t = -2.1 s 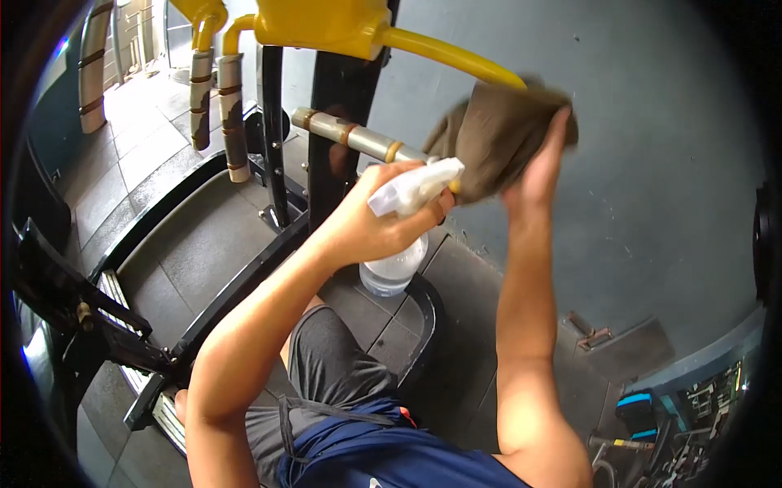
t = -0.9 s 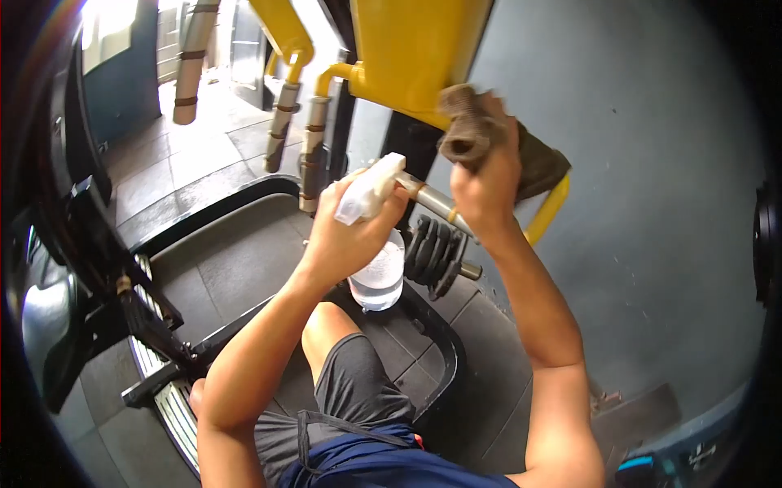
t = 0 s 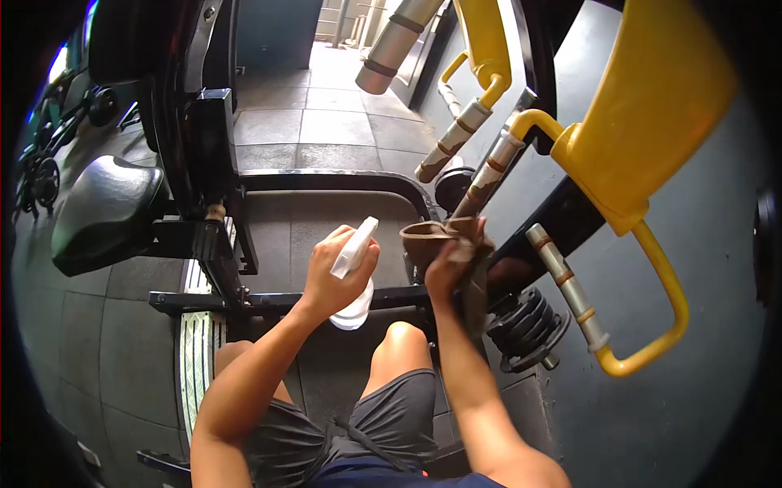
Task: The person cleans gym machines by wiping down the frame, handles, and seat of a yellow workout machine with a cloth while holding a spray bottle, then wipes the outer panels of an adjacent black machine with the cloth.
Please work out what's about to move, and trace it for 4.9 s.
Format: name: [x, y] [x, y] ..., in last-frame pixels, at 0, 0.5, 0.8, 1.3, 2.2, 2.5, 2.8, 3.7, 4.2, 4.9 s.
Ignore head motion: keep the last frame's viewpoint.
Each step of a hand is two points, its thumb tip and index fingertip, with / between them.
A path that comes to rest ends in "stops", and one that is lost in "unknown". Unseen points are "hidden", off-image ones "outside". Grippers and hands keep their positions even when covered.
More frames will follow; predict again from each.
brown cleaning cloth: [462, 254] [457, 175] [455, 183] [430, 160] [481, 26] [504, 74] [512, 84] [448, 136] [505, 58] [404, 202]
clear spray bottle with white nozzle: [353, 283] [419, 185] [425, 171] [375, 261] [332, 246] [348, 247] [345, 253] [331, 251] [336, 245] [343, 246]
left hand: [378, 249]/[374, 250] [455, 152]/[442, 149] [452, 135]/[435, 133] [394, 242]/[386, 244] [347, 221]/[344, 226] [368, 223]/[363, 230] [366, 233]/[362, 235] [350, 240]/[350, 235] [358, 237]/[355, 234] [364, 239]/[360, 232]
right hand: [450, 232]/[462, 219] [471, 130]/[475, 124] [460, 138]/[466, 131] [443, 122]/[452, 116] [467, 35]/[512, 18] [478, 81]/[519, 93] [491, 70]/[498, 94] [437, 157]/[459, 152] [489, 65]/[508, 76] [430, 197]/[424, 189]

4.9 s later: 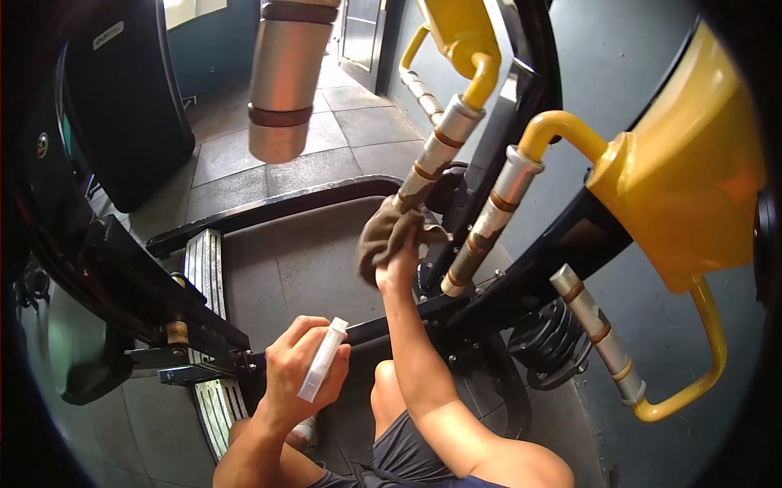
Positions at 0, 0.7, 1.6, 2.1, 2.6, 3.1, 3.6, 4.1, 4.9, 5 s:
brown cleaning cloth: [389, 238] [528, 266] [295, 202] [403, 78] [410, 97] [445, 105] [396, 59] [444, 98] [329, 139] [322, 208]
clear spray bottle with white nozzle: [321, 364] [315, 372] [268, 348] [256, 304] [278, 287] [307, 346] [300, 311] [288, 296] [292, 331] [305, 345]
left hand: [344, 347]/[337, 339] [333, 352]/[329, 349] [274, 320]/[273, 318] [267, 282]/[264, 277] [290, 275]/[281, 264] [313, 327]/[309, 320] [307, 297]/[304, 293] [296, 285]/[290, 274] [292, 296]/[292, 296] [299, 301]/[300, 301]
right hand: [418, 226]/[410, 214] [498, 279]/[504, 256] [326, 171]/[313, 163] [378, 79]/[390, 78] [406, 81]/[420, 76] [415, 103]/[434, 100] [412, 75]/[427, 77] [414, 91]/[424, 91] [401, 107]/[381, 114] [416, 178]/[374, 162]

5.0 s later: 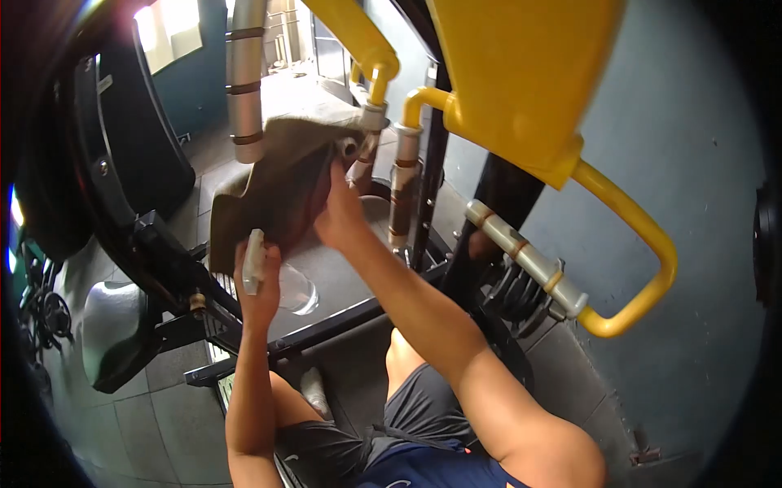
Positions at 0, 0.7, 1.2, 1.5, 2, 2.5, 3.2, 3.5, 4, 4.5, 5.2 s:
brown cleaning cloth: [281, 189] [498, 225] [471, 305] [265, 252] [104, 214] [74, 111] [197, 323] [223, 287] [253, 332] stops
clear spray bottle with white nozzle: [279, 281] [405, 339] [351, 382] [288, 419] [230, 439] [241, 448] [239, 454] [235, 452] [234, 452] [233, 440] [253, 417]
left hand: [272, 248]/[274, 251] [422, 332]/[427, 324] [378, 372]/[377, 359] [300, 403]/[294, 394] [224, 420]/[222, 416] [233, 432]/[236, 430] [231, 443]/[232, 440] [232, 446]/[232, 444] [233, 443]/[233, 441] [234, 439]/[235, 436] [247, 419]/[247, 417]
right hand: [331, 159]/[313, 157] [550, 235]/[524, 205] [513, 306]/[487, 288] [331, 238]/[271, 225] [95, 265]/[84, 230] [51, 171]/[55, 149] [169, 326]/[167, 285] [205, 247]/[205, 246] [233, 308]/[228, 314] [221, 302]/[219, 306] [244, 310]/[241, 315]

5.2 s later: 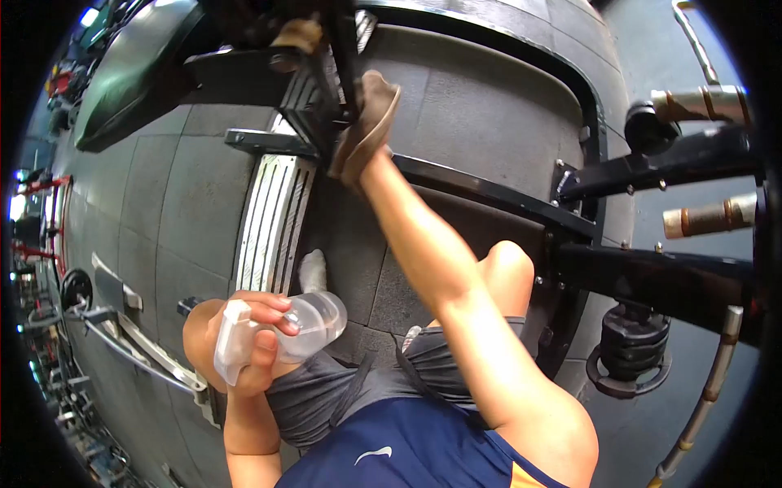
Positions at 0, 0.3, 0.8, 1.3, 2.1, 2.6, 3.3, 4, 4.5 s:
brown cleaning cloth: [364, 128] [351, 211] [372, 154] [435, 169] [540, 194] [242, 253] [146, 105] [140, 120] [43, 144]
clear spray bottle with white nozzle: [283, 329] [281, 330] [247, 324] [256, 317] [266, 307] [276, 360] [207, 282] [88, 407] [69, 349]
left hand: [269, 338]/[271, 314] [252, 336]/[256, 313] [235, 347]/[238, 327] [226, 341]/[228, 323] [276, 319]/[272, 319] [288, 370]/[279, 344] [198, 253]/[204, 237] [87, 397]/[88, 395] [70, 342]/[74, 333]
right hand: [363, 94]/[353, 99] [339, 185]/[348, 171] [368, 166]/[380, 156] [457, 181]/[461, 168] [518, 204]/[523, 198] [250, 213]/[251, 209] [110, 64]/[137, 52] [126, 73]/[155, 57] [42, 167]/[50, 158]

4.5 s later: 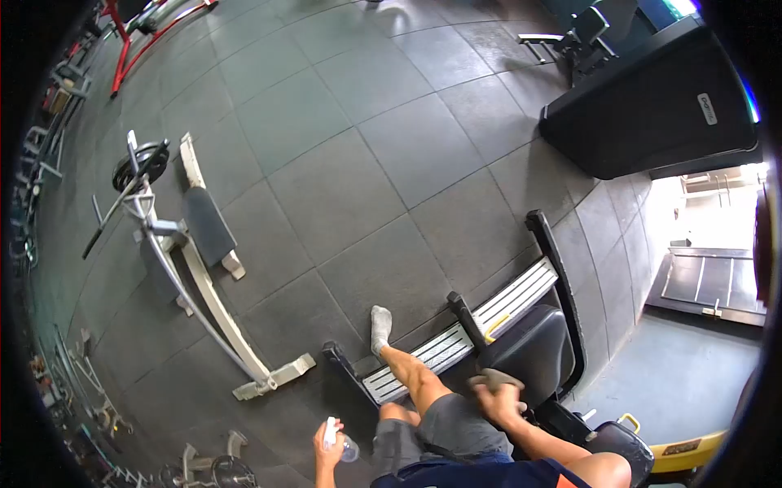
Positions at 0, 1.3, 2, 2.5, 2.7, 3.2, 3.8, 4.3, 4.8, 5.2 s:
brown cleaning cloth: [499, 383] [632, 28] [656, 60] [661, 59] [680, 63] [697, 59] [682, 43] hidden hidden hidden
clear spray bottle with white nozzle: [341, 443] outside [639, 19] [655, 38] [672, 41] [688, 31] [668, 8] [654, 14] outside hidden
left hand: [337, 434]/[338, 425] [612, 8]/[618, 8] [641, 24]/[642, 26] [654, 41]/[659, 49] [672, 46]/[678, 54] [691, 36]/[693, 40] [674, 15]/[675, 16] [658, 19]/[662, 23] outside/[618, 1] unknown
right hand: [478, 386]/[482, 378] [556, 196]/[565, 210] [603, 166]/[598, 155] [649, 135]/[649, 141] [670, 76]/[673, 85] [704, 83]/[702, 84] [692, 66]/[686, 72] unknown

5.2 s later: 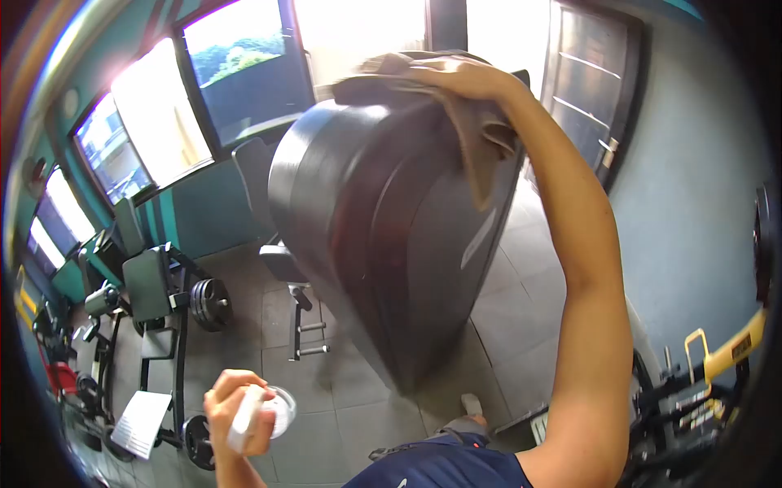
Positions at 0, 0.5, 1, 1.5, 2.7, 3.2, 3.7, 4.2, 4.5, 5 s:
brown cleaning cloth: [434, 98] [501, 83] [499, 85] [389, 116] [500, 78] [514, 62] [531, 119] [508, 181] [515, 177] [545, 97]
clear spray bottle with white nozzle: [263, 415] [493, 135] [450, 121] [561, 351] [472, 439] [515, 337] [508, 346] [524, 322] [529, 325] [517, 339]
left hand: [277, 411]/[269, 399] [510, 39]/[484, 59] [488, 61]/[463, 71] [572, 326]/[548, 323] [481, 427]/[479, 429] [501, 323]/[494, 325] [496, 330]/[481, 325] [514, 305]/[509, 311] [519, 310]/[514, 316] [505, 321]/[500, 326]
right hand: [408, 76]/[408, 81] [492, 54]/[484, 56] [495, 57]/[487, 55] [312, 148]/[302, 139] [485, 60]/[479, 58] [516, 80]/[502, 66] [518, 120]/[513, 108] [512, 160]/[494, 156] [505, 161]/[491, 157] [535, 105]/[530, 87]

